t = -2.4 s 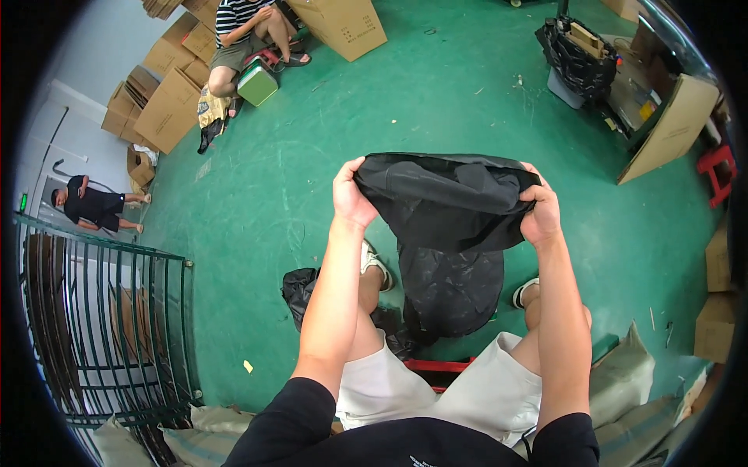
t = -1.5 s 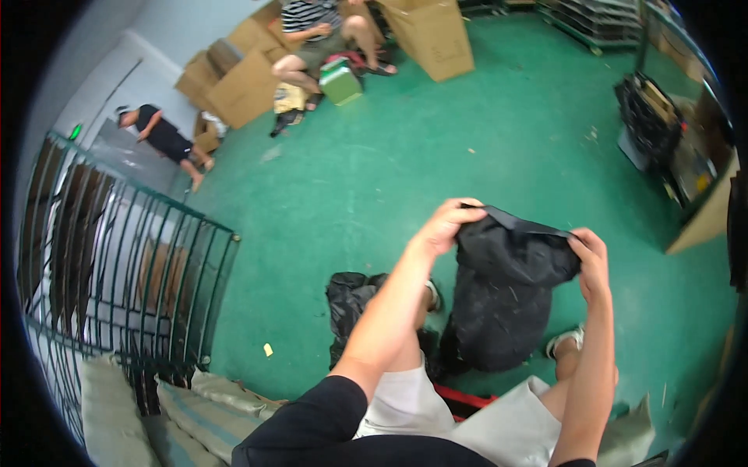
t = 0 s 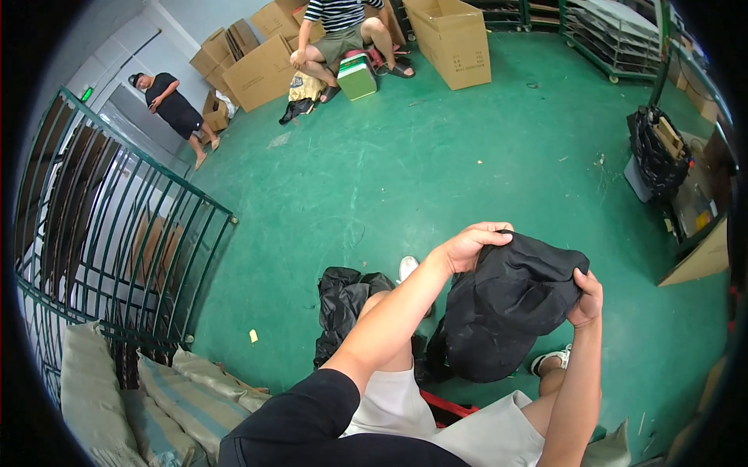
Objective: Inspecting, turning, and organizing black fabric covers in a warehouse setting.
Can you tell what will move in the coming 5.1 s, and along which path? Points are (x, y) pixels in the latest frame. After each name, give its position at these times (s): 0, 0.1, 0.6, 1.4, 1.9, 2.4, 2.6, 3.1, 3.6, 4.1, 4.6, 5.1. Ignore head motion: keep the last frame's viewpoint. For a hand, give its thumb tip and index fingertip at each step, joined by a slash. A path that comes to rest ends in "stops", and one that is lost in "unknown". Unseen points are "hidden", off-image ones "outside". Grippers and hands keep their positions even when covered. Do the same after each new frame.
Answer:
black fabric cover: (528, 281) (533, 283) (532, 291) (517, 279) (546, 273) (561, 274) (564, 267) (520, 248) (533, 256) (532, 257) (535, 259) (532, 233)
left hand: (509, 235)/(508, 240) (511, 239)/(511, 245) (511, 270)/(524, 254) (491, 211)/(503, 221) (480, 202)/(517, 218) (503, 243)/(539, 242) (520, 280)/(543, 254) (479, 207)/(495, 212) (498, 215)/(512, 218) (512, 248)/(521, 234) (503, 230)/(516, 228) (502, 202)/(515, 203)
right hand: (575, 269)/(563, 256) (579, 269)/(567, 255) (569, 293)/(562, 263) (586, 300)/(555, 277) (631, 265)/(587, 238) (631, 277)/(618, 258) (630, 253)/(600, 235) (592, 244)/(551, 239) (589, 259)/(570, 244) (580, 253)/(562, 245) (572, 251)/(563, 240) (576, 220)/(565, 215)

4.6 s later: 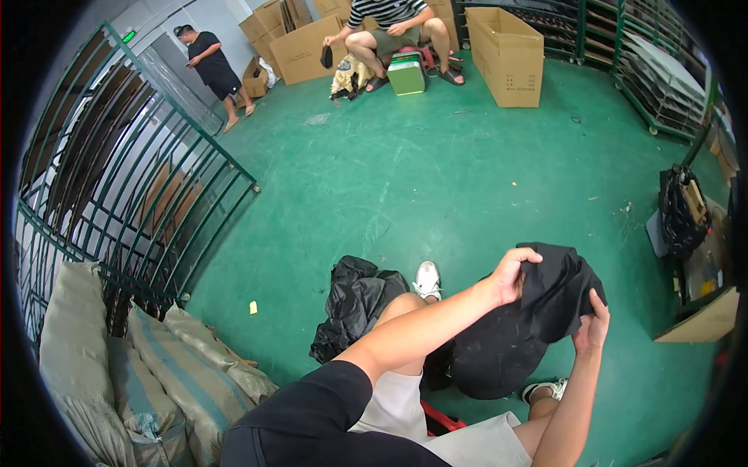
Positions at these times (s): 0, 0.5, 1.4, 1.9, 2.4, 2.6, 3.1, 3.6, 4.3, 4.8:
black fabric cover: (559, 290) (573, 266) (519, 318) (510, 321) (512, 324) (511, 323) (511, 324) (508, 329) (519, 324) (519, 324)
left hand: (536, 256)/(548, 256) (540, 229)/(551, 233) (473, 316)/(470, 317) (463, 332)/(456, 337) (461, 335)/(454, 348) (458, 333)/(448, 344) (467, 347)/(452, 350) (471, 375)/(459, 380) (522, 287)/(519, 259) (508, 308)/(506, 279)
right hand: (593, 289)/(586, 277) (602, 261)/(592, 254) (534, 343)/(536, 347) (524, 369)/(525, 371) (524, 373)/(521, 380) (522, 375)/(517, 382) (513, 377)/(512, 384) (514, 376)/(508, 386) (528, 302)/(545, 288) (518, 310)/(540, 295)

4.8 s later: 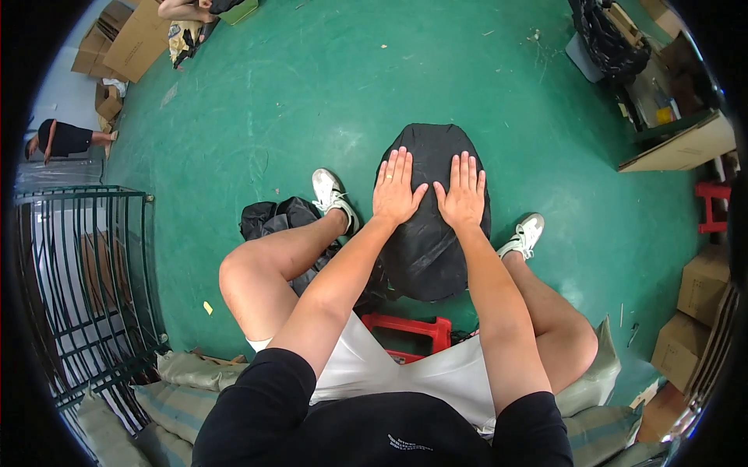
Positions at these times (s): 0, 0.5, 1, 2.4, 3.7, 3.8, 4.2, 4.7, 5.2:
black fabric cover: hidden hidden hidden (390, 242) (471, 128) (478, 125) (393, 122) (439, 198) (476, 162)
left hand: (425, 184)/(406, 152) (416, 223)/(399, 191) (404, 260)/(358, 249) (387, 260)/(383, 261) (434, 145)/(403, 140) (427, 129)/(397, 126) (323, 95)/(320, 72) (475, 290)/(480, 280) (476, 267)/(469, 189)

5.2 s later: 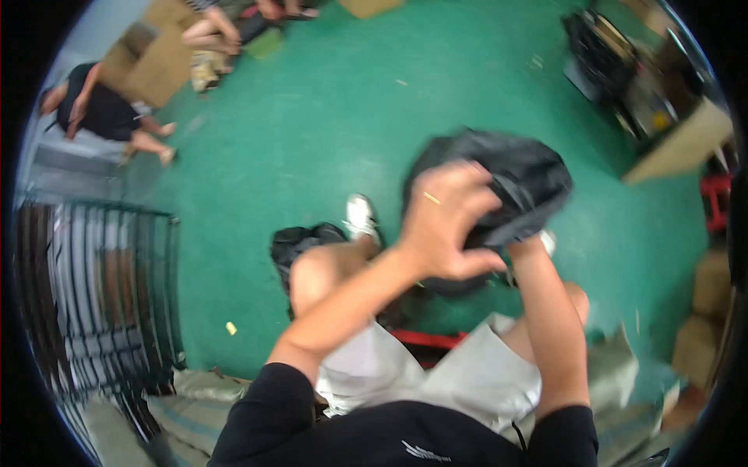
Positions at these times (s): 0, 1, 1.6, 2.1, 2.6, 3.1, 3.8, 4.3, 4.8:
black fabric cover: (503, 184) (460, 196) (466, 194) (491, 193) (464, 163) (480, 177) (483, 164) (474, 113) (468, 204)
left hand: (506, 265)/(498, 200) (457, 166)/(466, 170) (375, 130)/(409, 139) (419, 157)/(442, 149) (379, 140)/(407, 130) (392, 127)/(439, 138) (436, 136)/(433, 121) (429, 108)/(425, 84) (431, 224)/(431, 207)
right hand: (523, 171)/(501, 161) (518, 175)/(507, 166) (555, 171)/(522, 170) (590, 168)/(545, 154) (591, 163)/(552, 139) (561, 160)/(548, 147) (547, 142)/(539, 135) (536, 113)/(528, 108) (508, 223)/(516, 226)

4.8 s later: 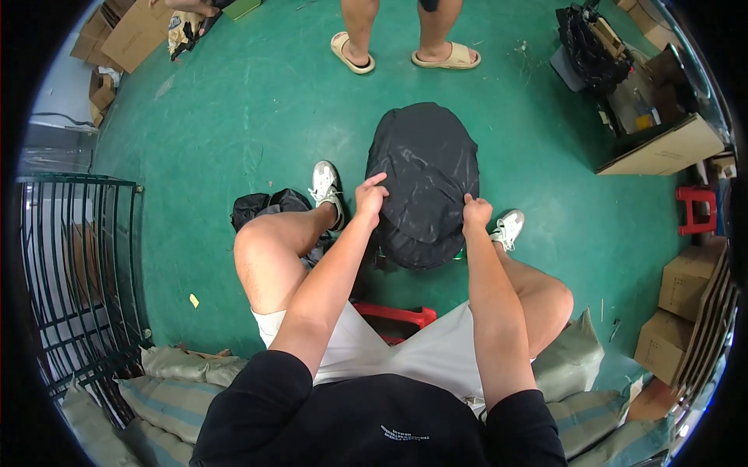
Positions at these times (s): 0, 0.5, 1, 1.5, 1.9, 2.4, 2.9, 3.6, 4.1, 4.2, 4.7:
black fabric cover: (423, 173) (424, 184) (415, 177) (427, 179) (420, 188) (424, 241) stops
black fabric cover: hidden hidden hidden hidden hidden hidden hidden (354, 207) (463, 163) (468, 159) (483, 148)
left hand: (383, 193)/(384, 176) (384, 202)/(370, 199) (360, 128)/(370, 138) (379, 150)/(368, 146) (416, 247)/(407, 214) (366, 277)/(356, 257) (356, 267)/(342, 243) (353, 197)/(341, 195) (403, 194)/(412, 187) (407, 199)/(419, 197) (415, 162)/(391, 143)
right hand: (464, 194)/(471, 198) (467, 215)/(472, 221) (464, 214)/(468, 219) (470, 218)/(473, 224) (464, 235)/(470, 238) (440, 232)/(449, 224) (447, 231)/(455, 216) (438, 225)/(441, 204) (456, 161)/(454, 138) (471, 149)/(475, 126) (516, 141)/(518, 126)

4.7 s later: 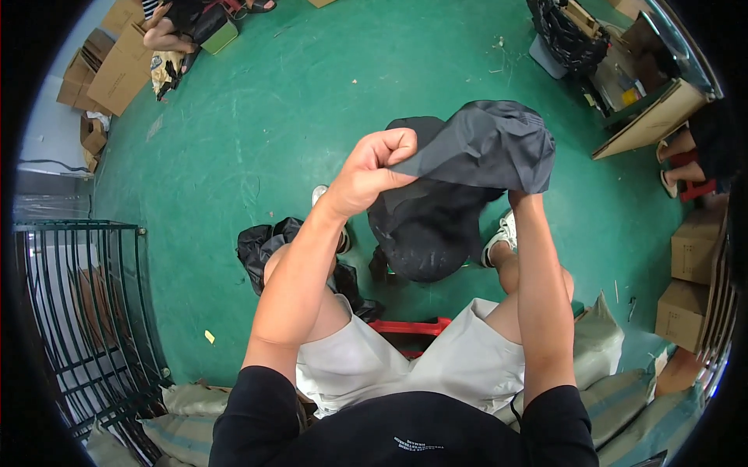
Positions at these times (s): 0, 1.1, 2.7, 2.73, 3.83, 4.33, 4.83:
black fabric cover: (479, 154) (439, 182) (429, 170) (434, 170) (440, 176) (403, 165) (409, 159)
left hand: (413, 179)/(387, 164) (394, 122)/(416, 130) (342, 108)/(392, 111) (351, 109)/(399, 113) (338, 124)/(372, 120) (335, 113)/(364, 110) (301, 106)/(324, 100)
right hand: (510, 141)/(511, 125) (476, 154)/(464, 181) (518, 131)/(490, 127) (523, 131)/(497, 125) (549, 174)/(509, 146) (485, 145)/(481, 136) (515, 133)/(474, 127)

